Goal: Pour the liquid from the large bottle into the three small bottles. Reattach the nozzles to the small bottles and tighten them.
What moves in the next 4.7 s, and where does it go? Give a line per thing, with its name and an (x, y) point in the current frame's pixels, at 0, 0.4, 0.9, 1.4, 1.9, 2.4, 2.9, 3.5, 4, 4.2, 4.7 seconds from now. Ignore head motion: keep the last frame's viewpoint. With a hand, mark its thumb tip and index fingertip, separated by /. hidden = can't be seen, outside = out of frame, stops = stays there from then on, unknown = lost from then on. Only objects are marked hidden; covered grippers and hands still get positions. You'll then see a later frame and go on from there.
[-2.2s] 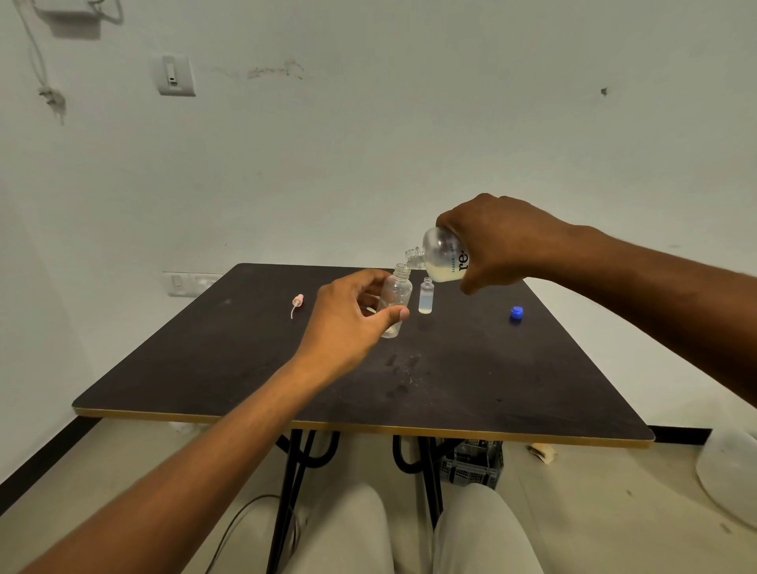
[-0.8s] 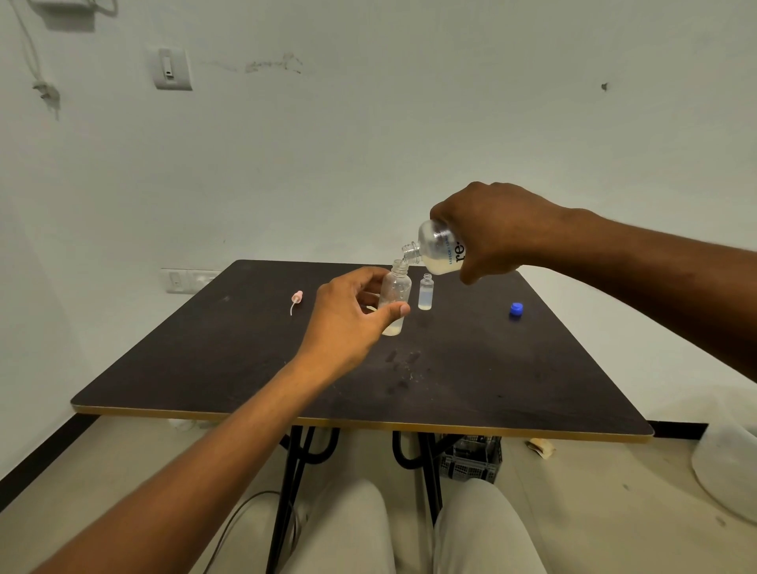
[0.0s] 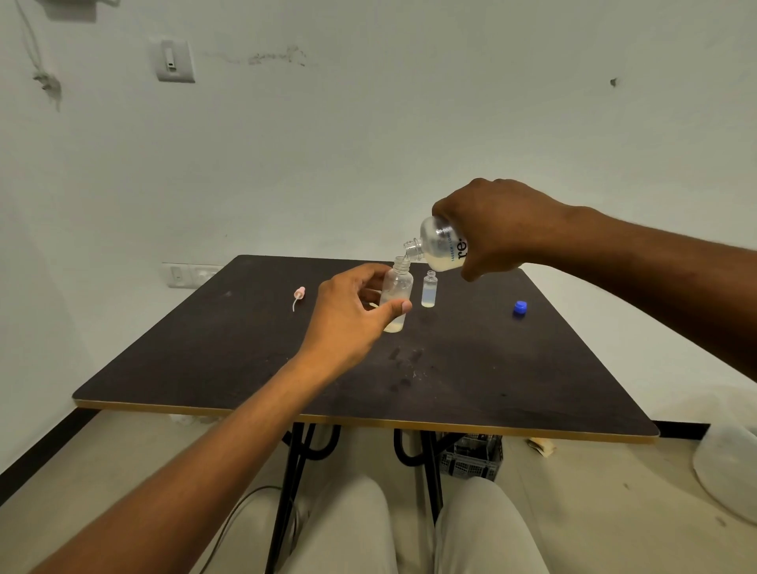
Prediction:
large clear bottle with blue label: (453, 244) (448, 251) (441, 275) (423, 282) (424, 272) (454, 276) (504, 263) (497, 271) stops
small clear bottle: (396, 296) (395, 296) (388, 278) (352, 276) (321, 288) stops
left hand: (409, 299)/(395, 267) (408, 299)/(394, 269) (400, 282)/(389, 257) (357, 279)/(350, 262) (325, 290)/(317, 277) (323, 295)/(312, 275) (328, 301)/(309, 273) (323, 318)/(306, 286) (318, 324)/(301, 294) (332, 315)/(315, 280) (333, 332)/(313, 294)
right hand: (463, 273)/(444, 228) (454, 288)/(451, 250) (418, 289)/(421, 261) (400, 282)/(412, 259) (405, 272)/(418, 255) (435, 274)/(457, 251) (485, 259)/(504, 241) (481, 267)/(501, 255) (477, 272)/(496, 260) (480, 273)/(509, 261) (448, 276)/(477, 254)

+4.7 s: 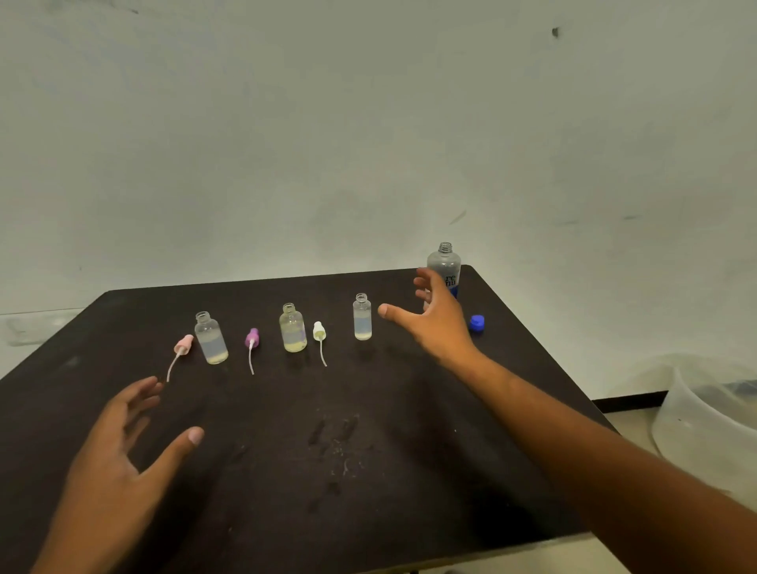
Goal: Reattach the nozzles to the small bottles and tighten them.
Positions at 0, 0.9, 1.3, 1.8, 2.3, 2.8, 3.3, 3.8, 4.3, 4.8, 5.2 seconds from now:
small slim clear bottle: (362, 318) (362, 318) (377, 324) (408, 328) (409, 325) (410, 321) (415, 348) (355, 422) (339, 421) (343, 424) (346, 428)
white spray nozzle: (319, 333) (319, 333) (319, 333) (319, 333) (318, 334) (321, 324) (355, 296) (327, 241) (323, 298) (329, 341) (333, 346)
left hand: (201, 439)/(165, 378) (235, 447)/(212, 384) (299, 379)/(288, 336) (344, 306)/(334, 285) (326, 323)/(316, 315) (322, 310)/(321, 304) (362, 276)/(360, 279) (326, 201)/(326, 201) (327, 257)/(327, 251) (329, 300)/(326, 291) (332, 319)/(327, 289)
right hand: (380, 307)/(417, 269) (349, 328)/(354, 305) (364, 333)/(370, 312) (393, 336)/(397, 308) (394, 332)/(398, 305) (396, 329)/(399, 303) (394, 361)/(400, 328) (320, 437)/(329, 385) (296, 429)/(307, 374) (297, 430)/(308, 376) (300, 427)/(313, 384)

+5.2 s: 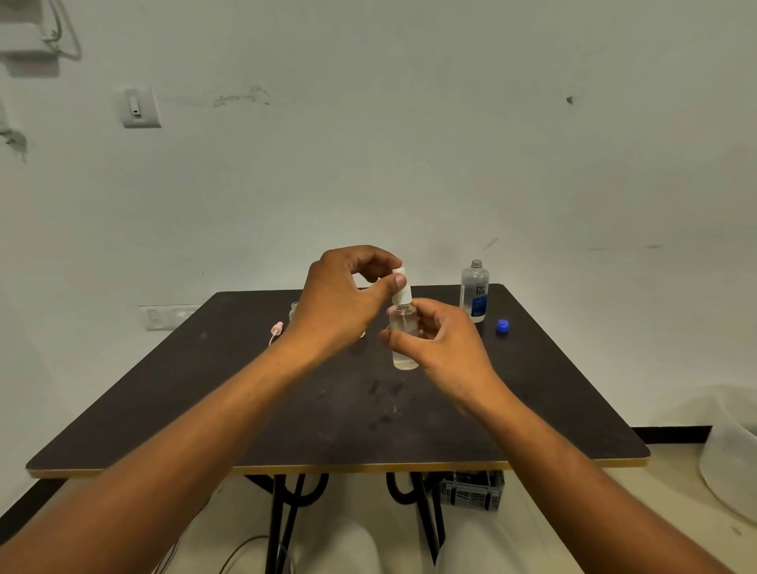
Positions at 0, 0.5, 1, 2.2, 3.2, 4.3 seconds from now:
small slim clear bottle: (405, 336) (403, 327) (402, 331) (391, 332) (395, 304) (399, 281)
white spray nozzle: (401, 290) (404, 278) (401, 280) (388, 277) (397, 277) (402, 264)
left hand: (402, 275)/(399, 262) (402, 280)/(406, 241) (409, 274)/(408, 240) (400, 275)/(386, 279) (391, 287)/(382, 273) (391, 265)/(381, 254)
right hand: (382, 331)/(388, 314) (382, 320)/(384, 296) (378, 323)/(384, 300) (392, 324)/(379, 304) (387, 306)/(389, 291) (395, 281)/(402, 272)

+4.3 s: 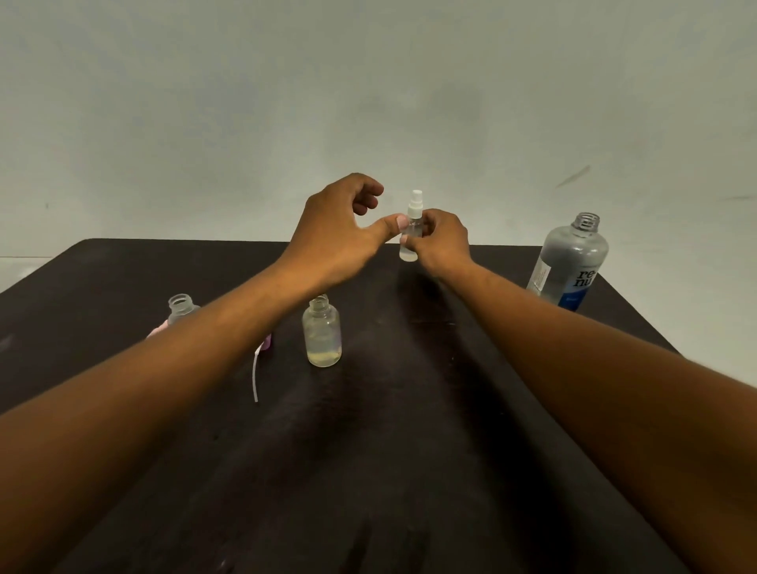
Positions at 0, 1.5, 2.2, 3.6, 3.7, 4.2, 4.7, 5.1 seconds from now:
small wide yellowish clear bottle: (322, 333) (322, 333) (322, 333) (379, 325) (383, 328) (420, 396) outside hidden
purple spray nozzle: (265, 343) (265, 343) (265, 343) hidden hidden (329, 357) hidden hidden
left hand: (403, 215)/(382, 187) (234, 412)/(184, 259) (186, 400)/(160, 322) (293, 332)/(296, 319) (293, 330)/(298, 321) (337, 368)/(341, 331) unknown
right hand: (401, 239)/(414, 222) (396, 427)/(450, 300) (284, 387)/(361, 282) (349, 333)/(366, 309) (352, 338)/(370, 312) (371, 417)/(402, 372) unknown

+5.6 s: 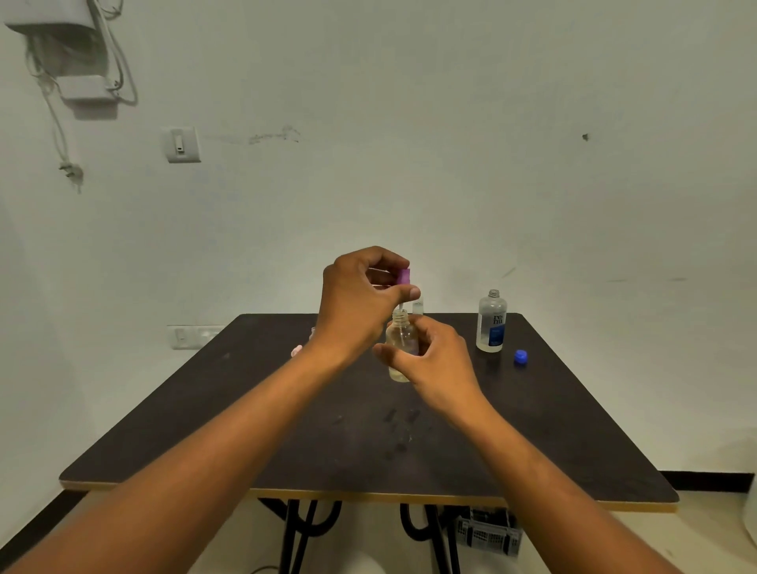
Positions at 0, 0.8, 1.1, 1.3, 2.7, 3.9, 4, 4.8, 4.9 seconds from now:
small wide yellowish clear bottle: (401, 347) (404, 343) (406, 345) (407, 345) (404, 357) (396, 345) (394, 341) (384, 308) (382, 308)
purple spray nozzle: (402, 279) (404, 294) (409, 302) (406, 297) (407, 312) (397, 323) (396, 320) (384, 294) (383, 294)
left hand: (416, 291)/(406, 269) (420, 302)/(407, 277) (407, 306)/(414, 286) (420, 299)/(414, 278) (421, 321)/(403, 274) (382, 333)/(371, 314) (381, 327)/(371, 312) (377, 312)/(363, 304) (377, 312)/(364, 304)
right hand: (376, 343)/(391, 323) (381, 338)/(394, 314) (386, 339)/(392, 319) (382, 337)/(394, 313) (383, 353)/(389, 323) (380, 345)/(391, 330) (379, 340)/(389, 326) (373, 311)/(382, 302) (372, 311)/(381, 301)

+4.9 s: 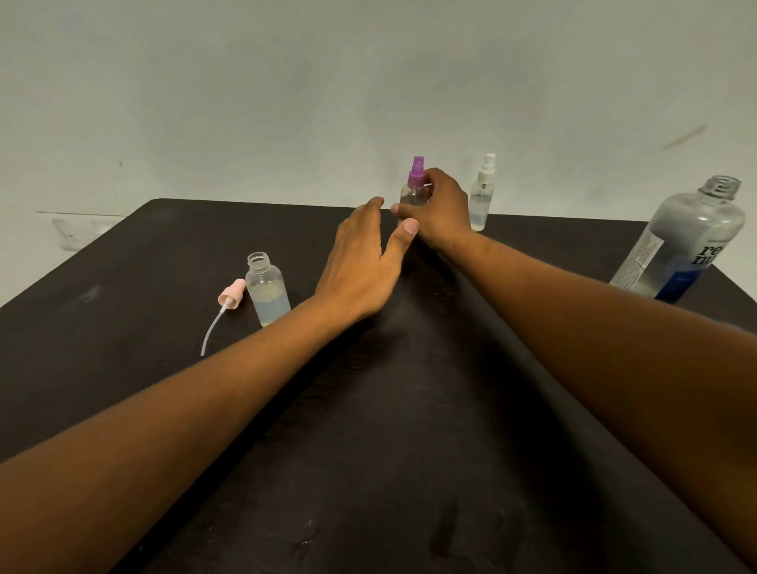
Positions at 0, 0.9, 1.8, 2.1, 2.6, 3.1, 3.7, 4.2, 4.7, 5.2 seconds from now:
small clear bottle: (267, 291) (267, 291) (267, 291) (267, 291) (267, 291) (268, 292) (304, 295) (364, 366) outside hidden
light pink spray nozzle: (232, 295) (232, 295) (232, 295) (232, 295) (232, 295) (232, 295) (238, 296) (245, 297) (376, 424) hidden
left hand: (410, 218)/(378, 195) (453, 235)/(393, 158) unknown
right hand: (393, 209)/(411, 188) (405, 247)/(447, 181) outside/(435, 335) (249, 462)/(353, 304) (223, 338)/(292, 253) (230, 303)/(261, 290) (271, 299)/(298, 288) (318, 371)/(348, 350) outside unknown

